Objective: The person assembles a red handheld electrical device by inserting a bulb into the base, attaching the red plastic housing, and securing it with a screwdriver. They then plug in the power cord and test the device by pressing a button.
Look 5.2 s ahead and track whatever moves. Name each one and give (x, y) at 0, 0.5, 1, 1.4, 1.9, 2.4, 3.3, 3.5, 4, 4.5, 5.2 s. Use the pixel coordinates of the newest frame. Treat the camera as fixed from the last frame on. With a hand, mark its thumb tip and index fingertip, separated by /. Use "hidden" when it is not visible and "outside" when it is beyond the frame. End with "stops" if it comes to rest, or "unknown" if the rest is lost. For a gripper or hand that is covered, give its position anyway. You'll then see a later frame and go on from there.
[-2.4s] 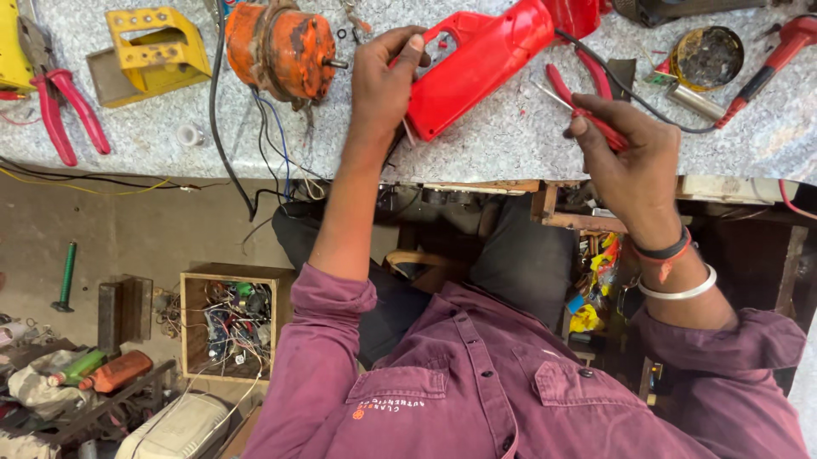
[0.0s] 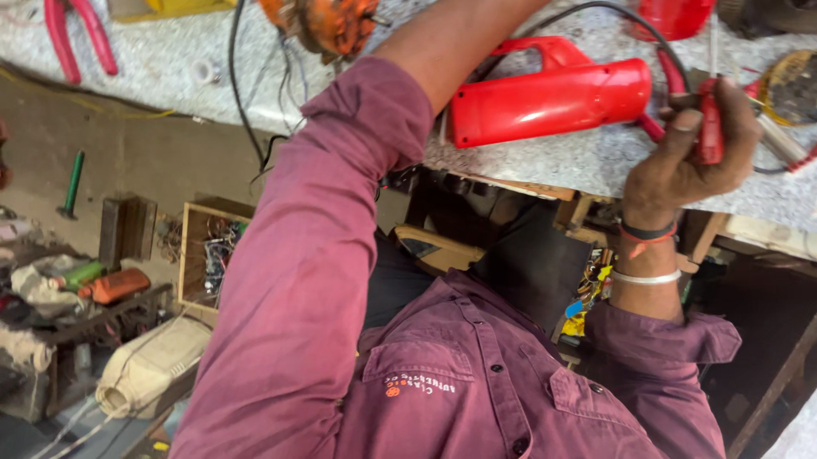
red plastic handheld torch with handle: (549, 99) (549, 99) (549, 99) (549, 99) (549, 99) (549, 99) (534, 108) (542, 108) (551, 94) (551, 72) (561, 59)
red-handled screwdriver: (711, 112) (719, 128) (723, 155) (734, 163) (731, 150) (738, 148) (649, 71) (643, 87) (516, 132) hidden hidden
right hand: (695, 112)/(727, 84) (696, 132)/(739, 101) (699, 147)/(696, 145) (709, 152)/(708, 147) (714, 141)/(712, 125) (718, 146)/(725, 123) (627, 93)/(713, 23) (620, 107)/(729, 50) (502, 144)/(505, 105) (465, 135)/(459, 89) (472, 133)/(434, 64)

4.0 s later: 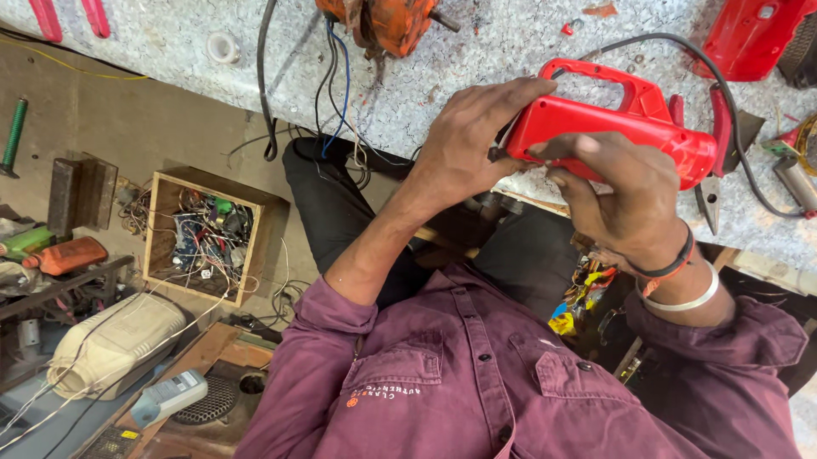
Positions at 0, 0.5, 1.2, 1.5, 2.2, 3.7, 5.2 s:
red plastic handheld torch with handle: (613, 125) (614, 101) (621, 87) (621, 84) (620, 93) (665, 12) (662, 40)
red-handled screwdriver: (577, 163) hidden hidden hidden (543, 122) (704, 119) (679, 126)
left hand: (541, 167)/(546, 80) (530, 135)/(540, 58) (539, 131)/(531, 51) (545, 135)/(537, 45) (535, 130)/(534, 48) (651, 76)/outside (637, 92)/outside
right hand: (551, 168)/(580, 139) (516, 156)/(526, 112) (530, 158)/(516, 89) (532, 155)/(519, 84) (519, 138)/(521, 58) (683, 124)/(724, 107) (660, 135)/(684, 124)

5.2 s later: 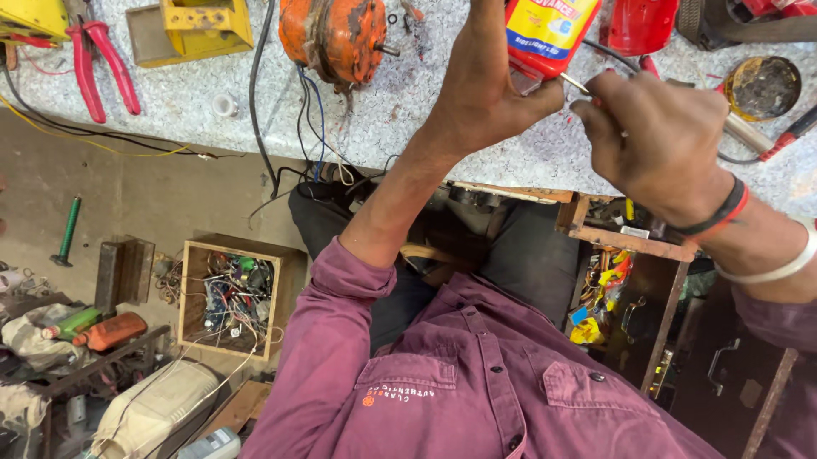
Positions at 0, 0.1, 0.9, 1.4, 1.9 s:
red plastic handheld torch with handle: (549, 28) (547, 28) (543, 40) (507, 39) (515, 47)
red-handled screwdriver: (595, 96) (594, 93) (603, 116) (677, 65) (631, 66)
left hand: (560, 79)/outside (555, 82)/outside (550, 88)/outside (534, 86)/outside (534, 96)/(499, 1)
right hand: (582, 106)/(599, 93) (583, 99)/(585, 104) (602, 78)/(581, 124) (661, 95)/(690, 76) (619, 76)/(647, 57)

